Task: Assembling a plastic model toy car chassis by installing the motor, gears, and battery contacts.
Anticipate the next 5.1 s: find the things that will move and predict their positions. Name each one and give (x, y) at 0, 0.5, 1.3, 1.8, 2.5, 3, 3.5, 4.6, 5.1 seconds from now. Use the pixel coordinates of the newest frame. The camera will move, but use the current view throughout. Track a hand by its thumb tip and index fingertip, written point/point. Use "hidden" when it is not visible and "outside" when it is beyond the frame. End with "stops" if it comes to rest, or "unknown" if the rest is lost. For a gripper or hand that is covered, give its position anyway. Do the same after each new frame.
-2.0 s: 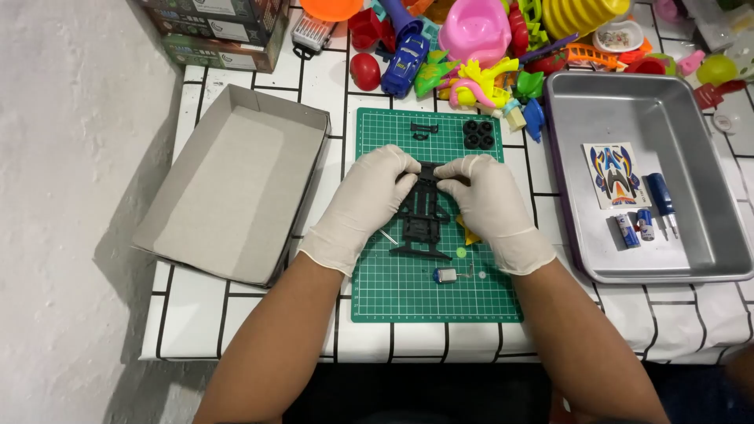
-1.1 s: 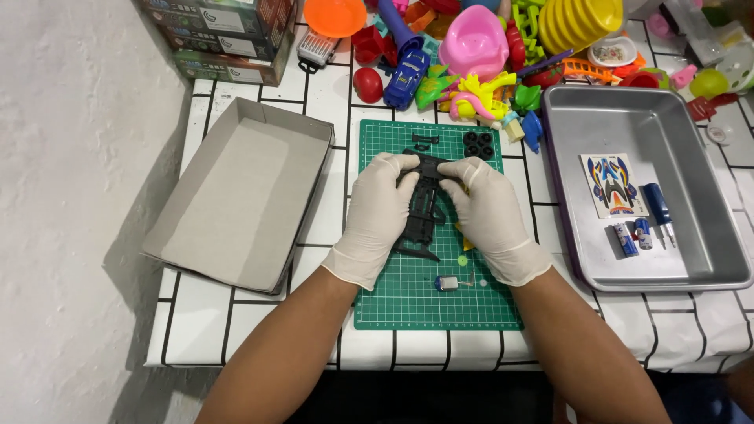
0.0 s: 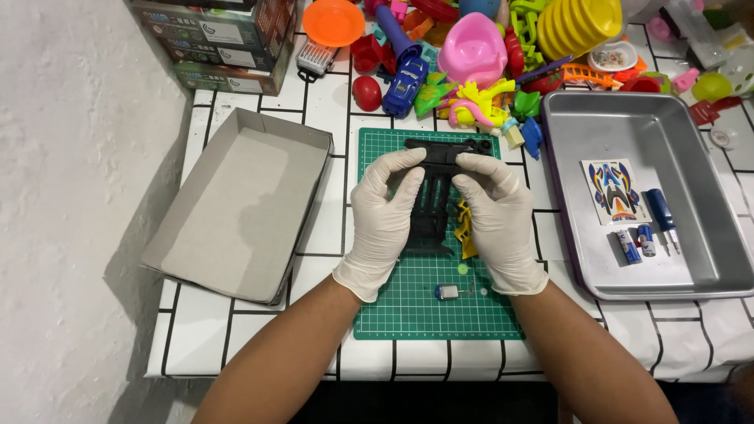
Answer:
black plastic car chassis: (432, 198) (435, 198) (444, 206) (447, 209) (447, 205) (448, 202) (455, 207) (453, 206) (449, 204)
small black plastic cover clip: (439, 168) (444, 173) (451, 186) (458, 200) (458, 203) (452, 212) (458, 224) (460, 212) (455, 198)
left hand: (422, 166)/(420, 152) (424, 172)/(423, 156) (429, 188)/(425, 175) (446, 203)/(436, 186) (444, 202)/(444, 190) (438, 197)/(436, 185) (439, 210)/(443, 198) (442, 211)/(439, 199) (448, 198)/(438, 184)
right hand: (451, 175)/(461, 155) (460, 180)/(471, 164) (468, 195)/(481, 181) (463, 203)/(480, 193) (464, 197)/(481, 190) (466, 205)/(481, 203) (465, 212)/(482, 211) (465, 202)/(481, 201) (467, 198)/(487, 194)

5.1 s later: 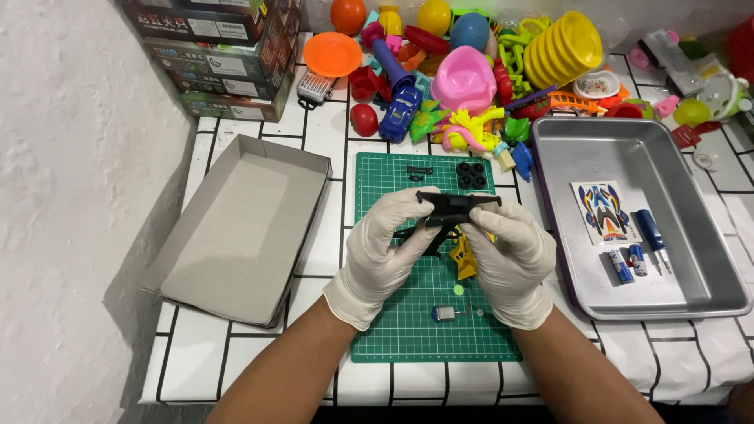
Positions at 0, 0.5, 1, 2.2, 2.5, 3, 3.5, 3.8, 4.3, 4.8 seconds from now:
black plastic car chassis: (442, 225) (426, 220) (421, 222) (423, 220) (429, 219) (430, 222) (441, 221) (445, 222) (453, 225) (435, 217)
small black plastic cover clip: (448, 219) (434, 196) (431, 195) (432, 193) (438, 194) (437, 203) (448, 207) (451, 215) (464, 226) (448, 229)
left hand: (440, 220)/(430, 206) (417, 194)/(416, 182) (417, 191)/(414, 179) (417, 189)/(418, 179) (420, 197)/(421, 186) (421, 203)/(420, 189) (435, 210)/(431, 191) (435, 214)/(439, 202) (443, 229)/(450, 225) (425, 212)/(425, 198)
right hand: (460, 219)/(478, 215) (445, 209)/(456, 192) (438, 209)/(446, 192) (439, 200)/(448, 184) (446, 202)/(452, 186) (443, 210)/(467, 183) (453, 210)/(473, 197) (456, 213)/(472, 208) (461, 220)/(484, 218) (456, 214)/(469, 215)

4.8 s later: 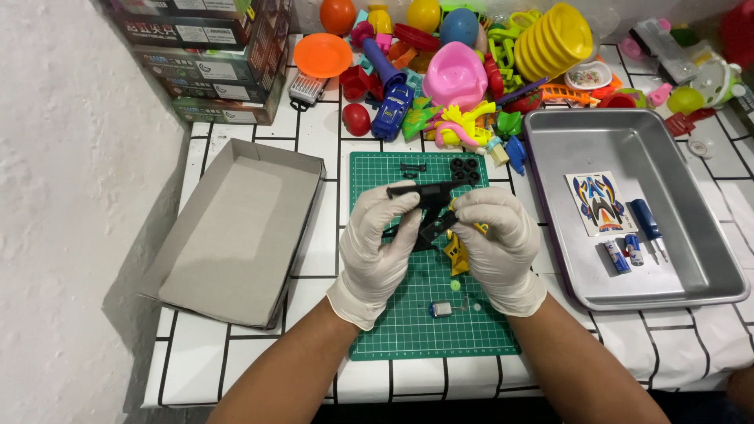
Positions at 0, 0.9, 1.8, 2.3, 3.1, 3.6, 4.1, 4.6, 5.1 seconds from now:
black plastic car chassis: (424, 213) (409, 236) stops
small black plastic cover clip: (439, 225) (445, 237) (435, 209) (433, 207) (435, 207) (427, 194) (430, 197) (424, 196) (430, 191)
left hand: (414, 208)/(413, 194) (403, 209)/(400, 195) (419, 210)/(421, 190) (415, 209)/(420, 189) (417, 209)/(421, 194) (407, 198)/(409, 177) (413, 196)/(417, 180) (409, 188)/(413, 197) (401, 223)/(380, 223)
right hand: (447, 209)/(460, 210) (458, 225)/(471, 238) (449, 204)/(459, 207) (442, 215)/(450, 188) (439, 216)/(447, 198) (435, 208)/(437, 180) (440, 207)/(445, 181) (433, 202)/(437, 183) (439, 197)/(442, 181)

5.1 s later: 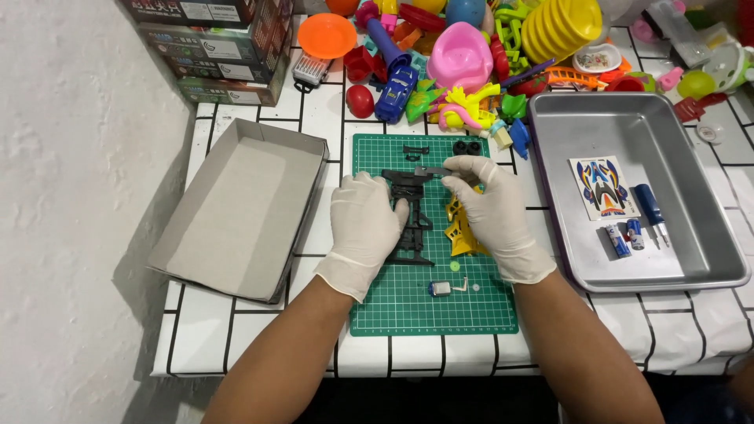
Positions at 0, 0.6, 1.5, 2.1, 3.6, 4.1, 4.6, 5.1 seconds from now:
black plastic car chassis: (410, 219) (423, 206) (422, 205) (425, 199) (423, 199) (423, 194) (427, 195) (429, 188)
left hand: (404, 204)/(383, 204) (406, 186)/(401, 198) (422, 180)/(415, 165) (415, 172)/(414, 157) (411, 172)/(411, 162) (415, 174)/(412, 164) (417, 173)/(416, 160) (413, 173)/(419, 157)

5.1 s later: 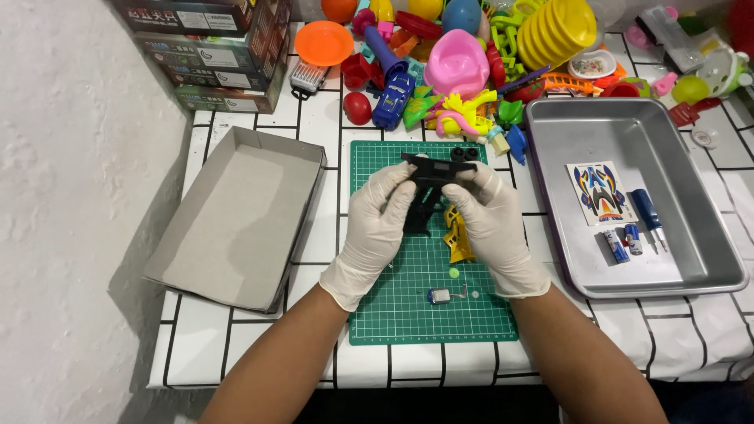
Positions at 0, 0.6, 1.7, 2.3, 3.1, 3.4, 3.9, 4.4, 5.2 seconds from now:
black plastic car chassis: (425, 198) (426, 210) (426, 206) (428, 214) (421, 217) (424, 219) (424, 225) (423, 218) (430, 204)
left hand: (410, 182)/(415, 166) (421, 191)/(414, 168) (411, 183)/(409, 170) (425, 189)/(418, 169) (414, 184)/(418, 164) (420, 189)/(422, 167) (426, 197)/(432, 178) (421, 186)/(425, 169) (421, 183)/(421, 166)
right hand: (444, 188)/(451, 177) (443, 202)/(446, 179) (435, 195)/(469, 163) (452, 187)/(444, 152) (442, 184)/(434, 166) (436, 194)/(437, 173) (440, 199)/(436, 186) (437, 192)/(437, 177) (442, 185)/(451, 163)

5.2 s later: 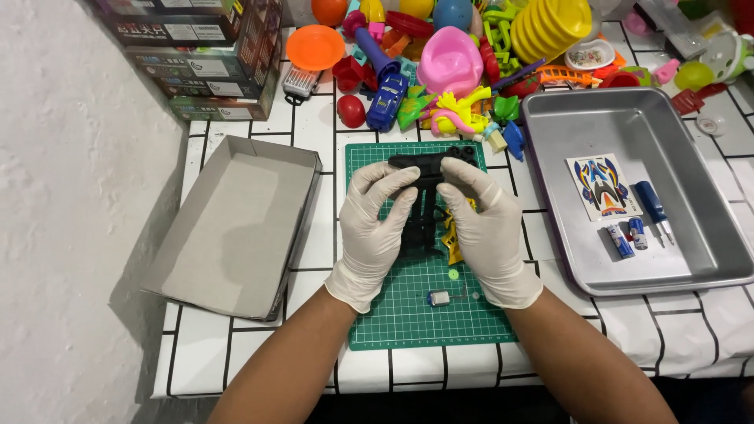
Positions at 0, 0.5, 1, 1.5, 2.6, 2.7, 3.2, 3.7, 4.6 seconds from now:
black plastic car chassis: (424, 206) (424, 211) (430, 206) (423, 214) (422, 212) (422, 216) (414, 224) stops
small black plastic cover clip: (429, 179) (429, 184) (433, 186) (428, 195) (421, 179) (422, 177) hidden hidden hidden
left hand: (414, 185)/(413, 168) (412, 186)/(414, 171) (408, 188)/(372, 152) (406, 194)/(406, 183) (403, 182)/(402, 177) (406, 182)/(405, 178) (411, 182)/(407, 180) (414, 183)/(410, 186) (413, 187)/(408, 187)
right hand: (437, 186)/(445, 163) (442, 183)/(452, 176) (454, 181)/(465, 174) (444, 195)/(458, 187) (442, 182)/(438, 175) (440, 182)/(438, 177) (415, 207)/(413, 172) (421, 202)/(417, 180) (421, 203)/(416, 179)

